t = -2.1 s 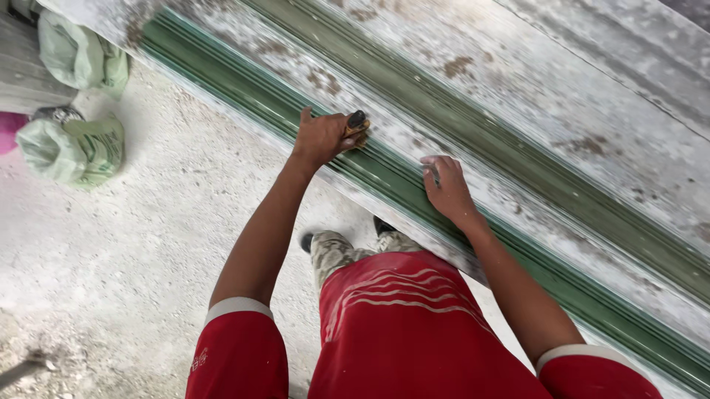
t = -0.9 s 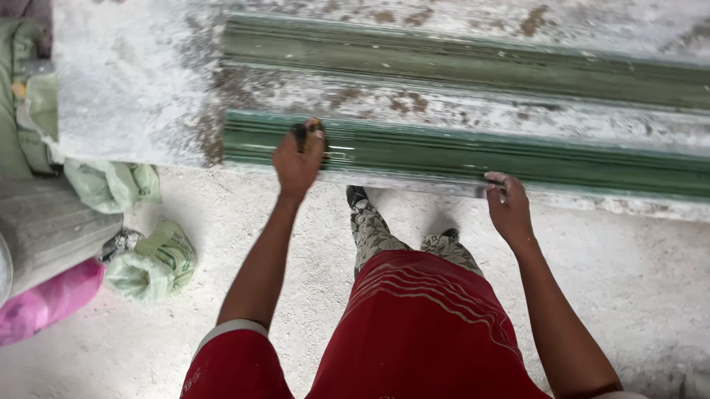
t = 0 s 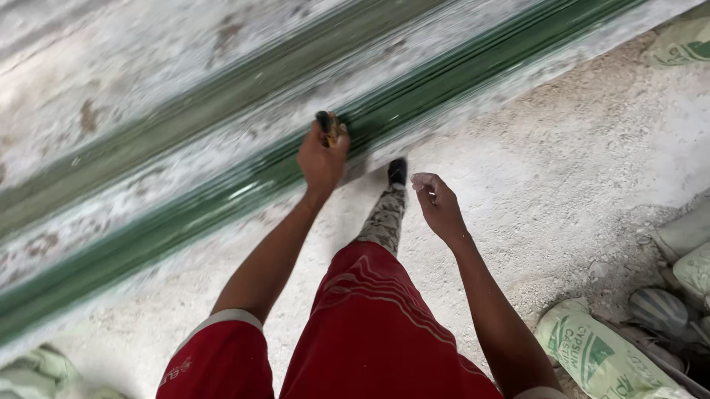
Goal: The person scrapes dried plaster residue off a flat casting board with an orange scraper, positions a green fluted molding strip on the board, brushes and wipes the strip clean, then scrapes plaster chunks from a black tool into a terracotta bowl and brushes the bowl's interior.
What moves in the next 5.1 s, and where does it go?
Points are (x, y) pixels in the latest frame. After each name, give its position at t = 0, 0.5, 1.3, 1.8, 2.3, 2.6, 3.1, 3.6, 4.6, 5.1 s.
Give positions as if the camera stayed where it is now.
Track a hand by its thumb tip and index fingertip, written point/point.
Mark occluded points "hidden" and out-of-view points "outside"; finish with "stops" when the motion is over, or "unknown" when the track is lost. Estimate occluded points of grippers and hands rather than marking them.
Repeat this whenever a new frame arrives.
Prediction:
wide wooden-handled paintbrush: (328, 126) (549, 27) outside outside outside (375, 28) (214, 121) (85, 207) outside (66, 155)
left hand: (342, 128)/(329, 117) (558, 31)/(550, 7) outside outside outside (374, 38)/(376, 8) (213, 125)/(207, 100) (81, 212)/(83, 186) outside (80, 166)/(86, 151)
right hand: (418, 187)/(415, 179) (583, 101)/(573, 95) outside outside outside (468, 14)/(465, 17) (289, 100)/(287, 102) (181, 197)/(180, 186) (178, 191)/(213, 167) (178, 207)/(200, 181)

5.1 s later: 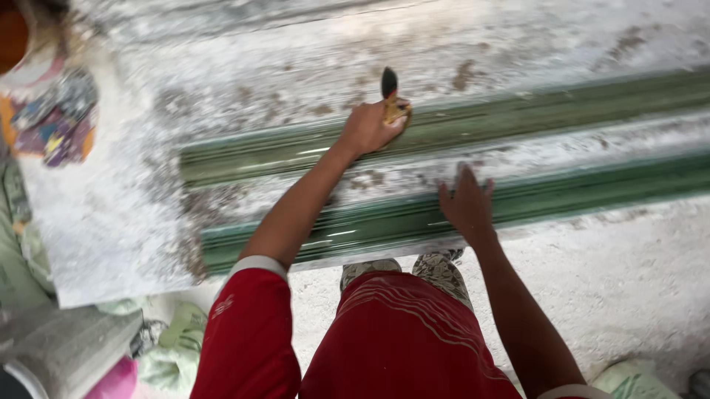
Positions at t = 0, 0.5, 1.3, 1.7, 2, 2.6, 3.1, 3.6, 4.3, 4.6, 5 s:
wide wooden-handled paintbrush: (392, 102) (709, 69) outside outside outside outside outside outside (367, 135) (241, 152) (119, 166)
left hand: (407, 119)/(406, 103) (654, 70)/(647, 55) outside outside outside outside outside (648, 73)/(630, 66) (356, 130)/(345, 140) (262, 154)/(248, 148) (188, 160)/(161, 136)
right hand: (440, 182)/(464, 163) (653, 227)/(659, 211) outside outside outside outside outside outside (466, 161)/(456, 160) (374, 178)/(366, 175) (273, 200)/(271, 196)

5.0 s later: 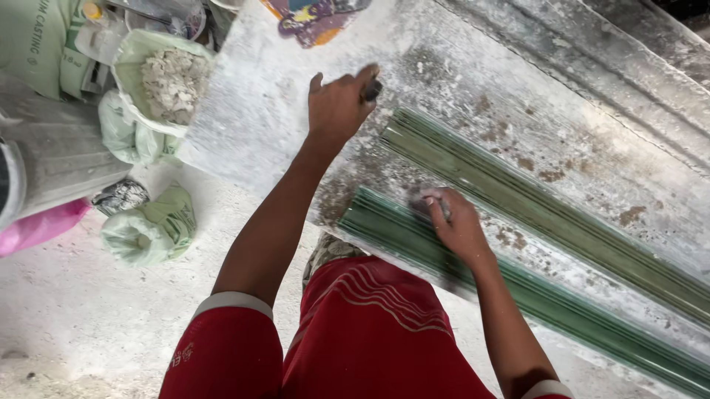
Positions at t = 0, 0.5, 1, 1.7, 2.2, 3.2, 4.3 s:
wide wooden-handled paintbrush: (371, 90) (287, 18) outside outside stops
plaster-coated terracotta bowl: hidden outside outside outside outside (166, 91) (166, 91)
black plastic scoop: hidden hidden outside outside outside (199, 104) (230, 75)
left hand: (372, 106)/(372, 70) (297, 23)/(292, 15) outside outside/(233, 5) (137, 34)/(146, 34) (192, 120)/(115, 94) (213, 52)/(211, 65)
right hand: (432, 201)/(427, 194) (371, 167)/(380, 175) (322, 86)/(335, 59) (330, 101)/(340, 79) (323, 76)/(332, 55) (212, 101)/(214, 83) (255, 39)/(240, 55)

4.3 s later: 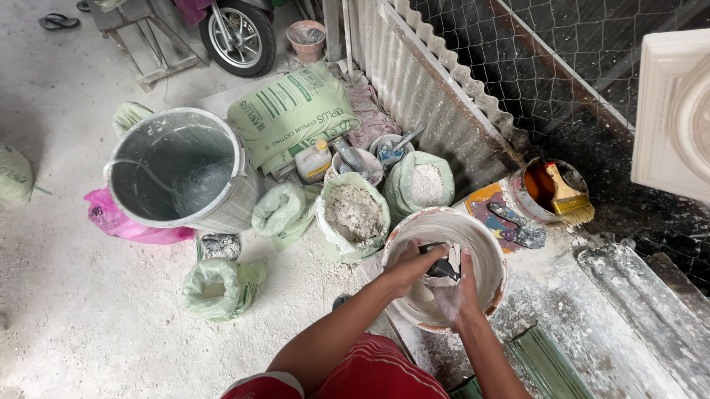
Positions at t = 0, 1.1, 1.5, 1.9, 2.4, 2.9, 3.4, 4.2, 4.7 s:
black plastic scoop: (440, 262) (440, 250) (448, 255) (457, 251) (463, 259) (467, 248) (466, 250) (447, 236) (388, 230)
left hand: (446, 247)/(418, 242) (437, 229)/(439, 224) (417, 225)/(423, 236) (438, 275)/(437, 228) (444, 287)/(440, 258) (445, 267)/(441, 238) (444, 267)/(429, 238) (411, 220)/(420, 221) (382, 237)/(384, 223)
right hand: (468, 252)/(444, 249) (450, 265)/(464, 241) (467, 256)/(467, 251) (461, 271)/(472, 240) (472, 275)/(477, 250) (467, 277)/(487, 247) (467, 277)/(486, 252) (485, 266)/(472, 256) (478, 311)/(506, 299)

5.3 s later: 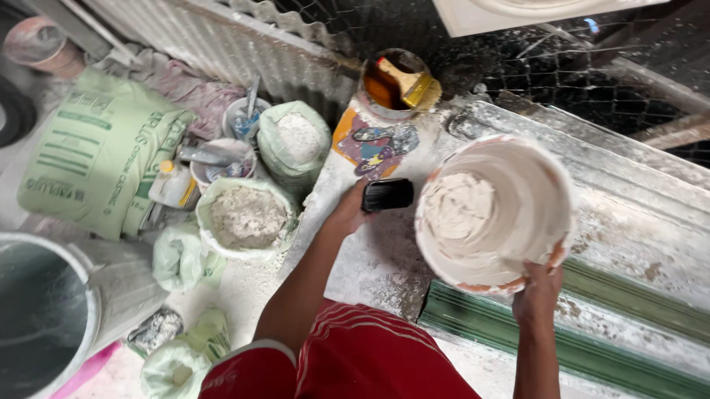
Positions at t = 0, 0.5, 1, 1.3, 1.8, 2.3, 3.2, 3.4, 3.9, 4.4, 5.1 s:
plaster-coated terracotta bowl: (494, 214) (504, 229) (352, 194) (352, 214) (320, 210) (327, 232) (322, 232) (322, 234) (318, 237) (340, 245) (339, 257)
black plastic scoop: (387, 195) (414, 161) stops
left hand: (365, 174)/(377, 183) (409, 175)/(420, 182) (277, 213)/(298, 200) (265, 233)/(283, 214) (238, 221)/(261, 202) (294, 220)/(277, 204) (278, 203)/(269, 188) (285, 167)/(280, 167) (275, 199)/(272, 181) (293, 232)/(286, 214) (273, 249)/(272, 237)
right hand: (525, 264)/(545, 237) (531, 282)/(550, 254) (391, 213)/(388, 195) (381, 207)/(377, 192) (380, 181)/(365, 172) (360, 198)/(363, 171) (357, 175)/(342, 155) (344, 173)/(334, 157) (373, 171)/(373, 160) (380, 218)/(386, 209) (385, 232)/(407, 207)

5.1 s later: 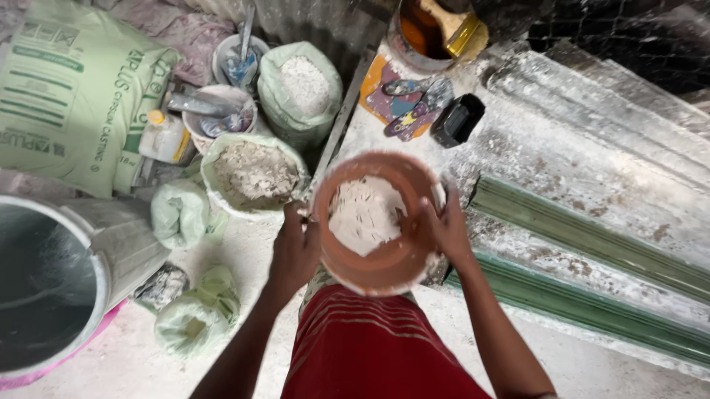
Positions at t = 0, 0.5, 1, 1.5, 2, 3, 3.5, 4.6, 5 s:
plaster-coated terracotta bowl: (377, 223) (381, 235) (371, 225) (370, 207) (351, 198) (352, 193) (349, 195) (354, 183) (353, 187)
purple-handled putty knife: (416, 112) (416, 112) (381, 91) (336, 201) (394, 212) (389, 212) (383, 217) (360, 157) (345, 147)
left hand: (305, 213)/(300, 200) (399, 148)/(411, 135) (357, 118)/(354, 94) (345, 225)/(327, 198) (364, 225)/(368, 199) (361, 227)/(369, 206) (362, 230)/(368, 212) (360, 179)/(357, 182) (345, 174)/(343, 177)
right hand: (423, 196)/(444, 170) (449, 209)/(448, 202) (427, 188)/(433, 187) (440, 137)/(412, 127) (417, 127)/(390, 132) (443, 152)/(409, 146) (408, 157)/(398, 135) (366, 141)/(343, 123) (362, 147)/(337, 127)

